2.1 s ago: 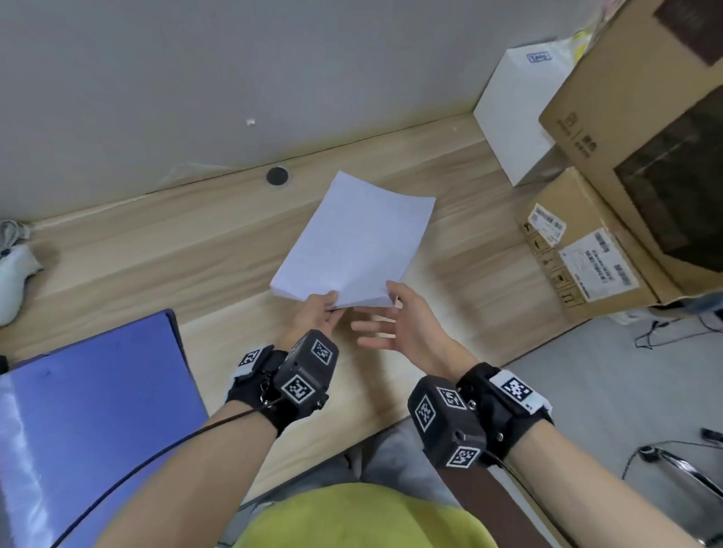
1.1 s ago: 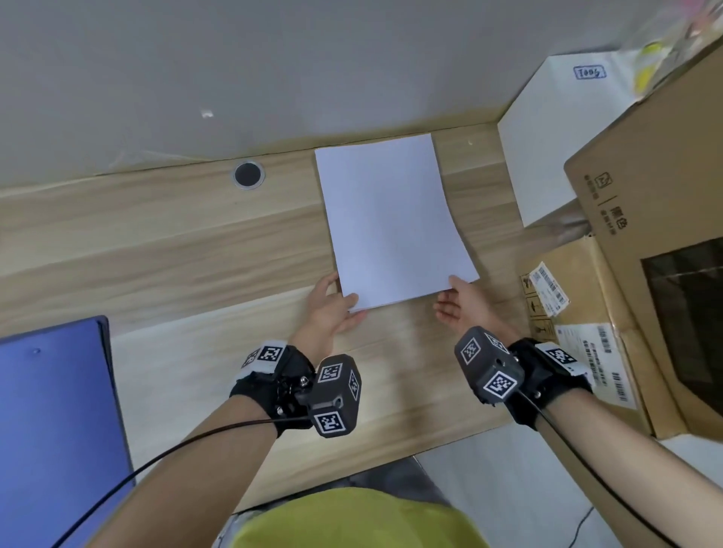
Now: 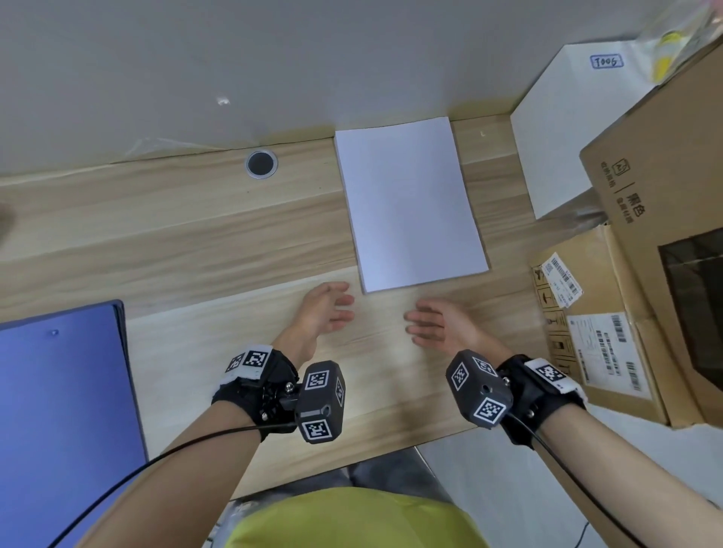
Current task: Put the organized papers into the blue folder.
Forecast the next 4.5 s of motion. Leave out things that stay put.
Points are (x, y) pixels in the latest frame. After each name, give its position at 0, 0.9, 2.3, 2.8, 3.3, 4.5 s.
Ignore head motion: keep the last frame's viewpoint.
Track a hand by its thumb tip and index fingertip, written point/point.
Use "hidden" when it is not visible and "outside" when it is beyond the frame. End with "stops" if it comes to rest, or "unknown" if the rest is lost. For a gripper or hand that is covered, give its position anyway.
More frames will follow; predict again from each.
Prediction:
blue folder: (62, 424) (85, 413) (278, 300) (182, 339) (139, 355) (202, 323)
left hand: (343, 292)/(350, 285) outside (205, 326)/(206, 304) (27, 309)/(121, 307) outside (123, 365)/(117, 338)
right hand: (423, 302)/(415, 306) (171, 404)/(176, 412) (309, 297)/(305, 300) (47, 333)/(57, 324) (109, 360)/(108, 356) (345, 360)/(347, 343)

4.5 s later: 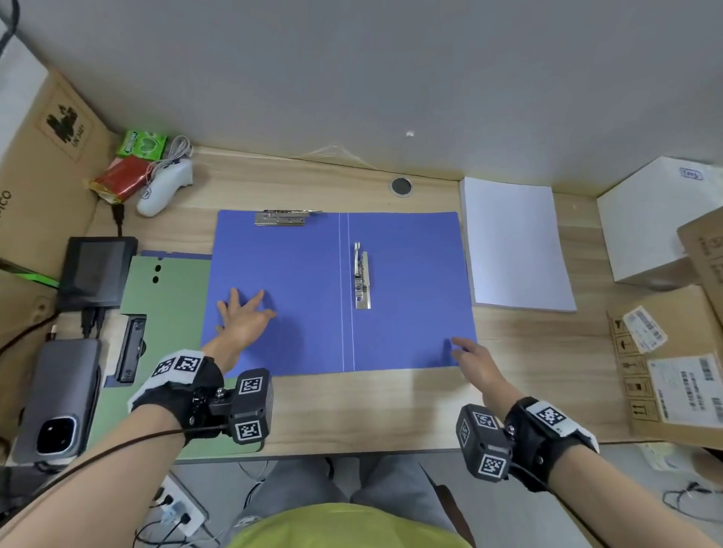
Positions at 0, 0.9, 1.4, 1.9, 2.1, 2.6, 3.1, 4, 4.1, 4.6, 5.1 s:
thin batch of white sheets: hidden hidden hidden hidden hidden (540, 237) (541, 234) (428, 279) (425, 280) (423, 281) (422, 286)
left hand: (270, 310)/(263, 289) (478, 290)/(486, 289) (486, 290)/(488, 292) (488, 285)/(490, 290) (488, 289)/(490, 290) (503, 271)/(497, 269) (479, 278)/(489, 253) (333, 281)/(339, 275) (333, 278)/(338, 272) (341, 262)/(345, 264) (359, 243)/(360, 251)
right hand: (455, 352)/(451, 342) (595, 317)/(581, 305) (582, 321)/(565, 313) (582, 316)/(573, 306) (581, 313)/(573, 301) (579, 313)/(575, 303) (587, 304)/(580, 304) (474, 304)/(463, 293) (469, 302)/(458, 291) stops

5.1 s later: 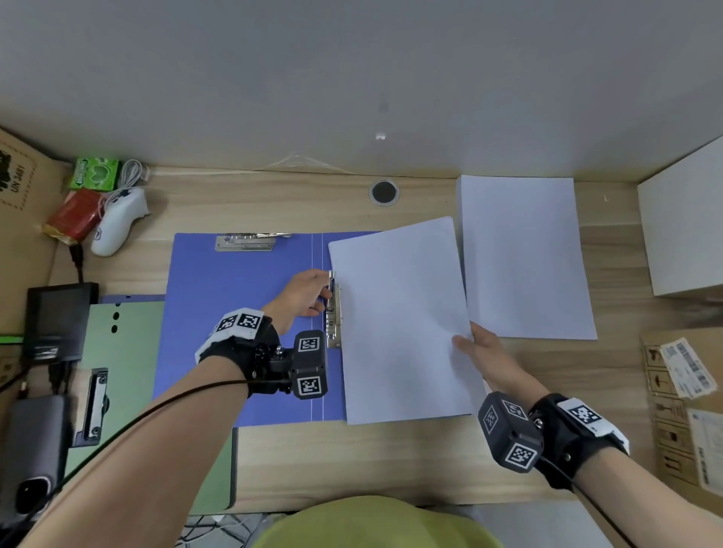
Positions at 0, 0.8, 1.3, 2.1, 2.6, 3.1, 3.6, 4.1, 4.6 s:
thin batch of white sheets: hidden hidden hidden hidden hidden hidden (529, 251) (511, 251) (343, 264)
left hand: (330, 273)/(333, 280) (328, 327)/(326, 319) (332, 343)/(321, 332) (420, 302)/(424, 297) (461, 300)/(464, 291) (475, 296)/(481, 292) (499, 291)/(496, 279) (433, 307)/(450, 273) (260, 331)/(270, 297)
right hand: (455, 337)/(442, 321) (446, 335)/(437, 323) (445, 338)/(439, 332) (548, 367)/(534, 359) (589, 337)/(591, 313) (583, 334)/(583, 313) (596, 334)/(597, 317) (576, 295)/(565, 293) (394, 319)/(383, 296)

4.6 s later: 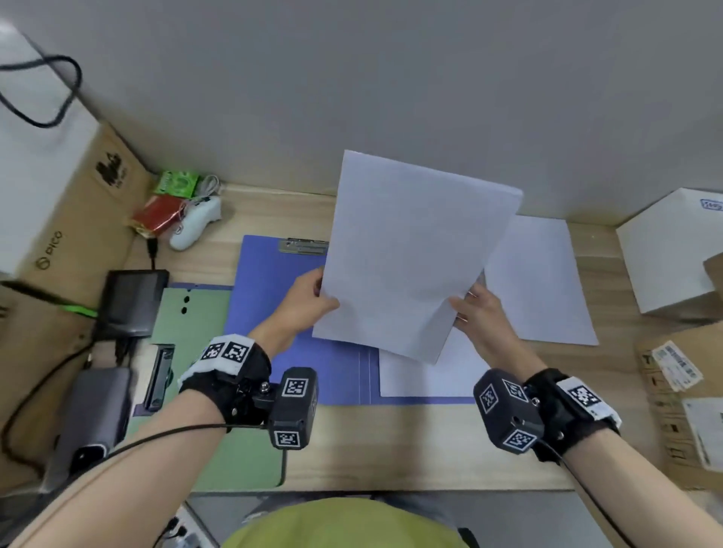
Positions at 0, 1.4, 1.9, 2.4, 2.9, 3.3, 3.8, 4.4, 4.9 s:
blue folder: (361, 362) (361, 362) (361, 362) (361, 362) (361, 362) (361, 362) (361, 362) (361, 362) (365, 308)
thin batch of white sheets: (409, 253) (307, 335) (304, 329) (305, 323) (304, 322) (302, 322) (302, 330) stops
left hand: (337, 304)/(348, 276) (250, 316)/(263, 311) (247, 314)/(259, 301) (250, 305)/(259, 291) (263, 289)/(243, 278) (263, 279)/(239, 264) (335, 257)/(332, 237) (330, 231)/(331, 234) (277, 243)/(288, 245)
right hand: (448, 301)/(440, 280) (349, 331)/(354, 312) (351, 322)/(355, 305) (345, 313)/(355, 298) (349, 303)/(354, 302) (362, 290)/(366, 279) (406, 290)/(398, 300) (399, 294)/(394, 305) (401, 293)/(394, 305)

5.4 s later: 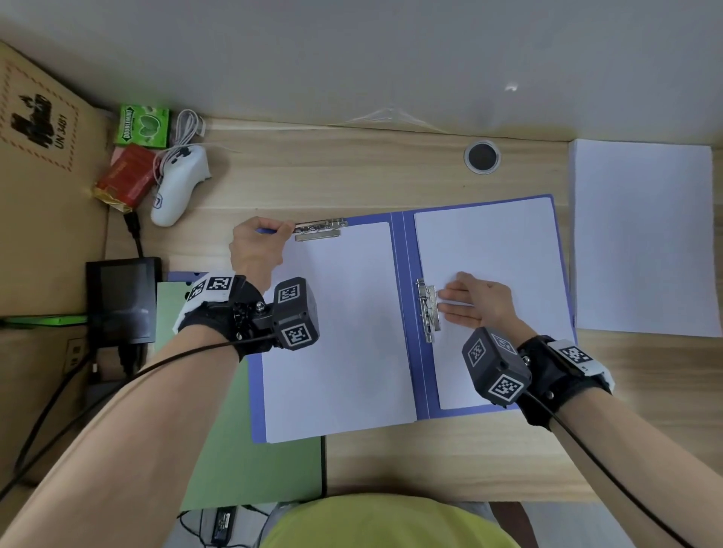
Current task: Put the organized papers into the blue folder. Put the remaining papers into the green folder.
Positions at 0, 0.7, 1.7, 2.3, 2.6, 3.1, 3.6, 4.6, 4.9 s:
blue folder: (412, 313) (410, 330) (386, 433) (428, 375) (431, 370) (464, 328) (499, 271) (511, 255) (487, 267)
left hand: (291, 216)/(282, 226) (244, 262)/(225, 243) (388, 353)/(415, 302) (357, 357)/(350, 320) (357, 369)/(348, 346) (397, 329)/(381, 290) (422, 285)/(405, 258) (408, 307)/(395, 260) (386, 332)/(382, 292)
right hand: (456, 272)/(447, 287) (446, 316)/(436, 316) (394, 350)/(376, 300) (532, 422)/(528, 406) (503, 439)/(499, 445) (511, 402)/(507, 399) (545, 350)/(537, 344) (543, 344)/(553, 331) (499, 367)/(490, 361)

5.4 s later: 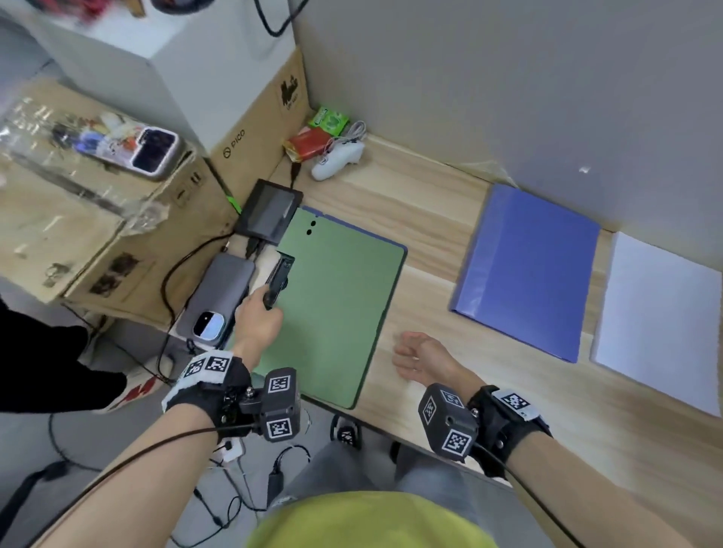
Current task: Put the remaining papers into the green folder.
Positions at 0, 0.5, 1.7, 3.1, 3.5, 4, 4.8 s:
green folder with black inside: (328, 305) (354, 335) (640, 290) (453, 335) (452, 336) (458, 333) (476, 329)
left hand: (274, 310)/(276, 289) (296, 324)/(287, 315) (650, 321)/(629, 263) (351, 293)/(324, 262) (373, 329)/(361, 297) (430, 303)/(423, 290) (614, 331)/(600, 328)
right hand: (406, 342)/(401, 339) (405, 354)/(404, 367) (670, 300)/(627, 296) (571, 411)/(565, 399) (560, 416)/(551, 415) (569, 397)/(561, 390) outside

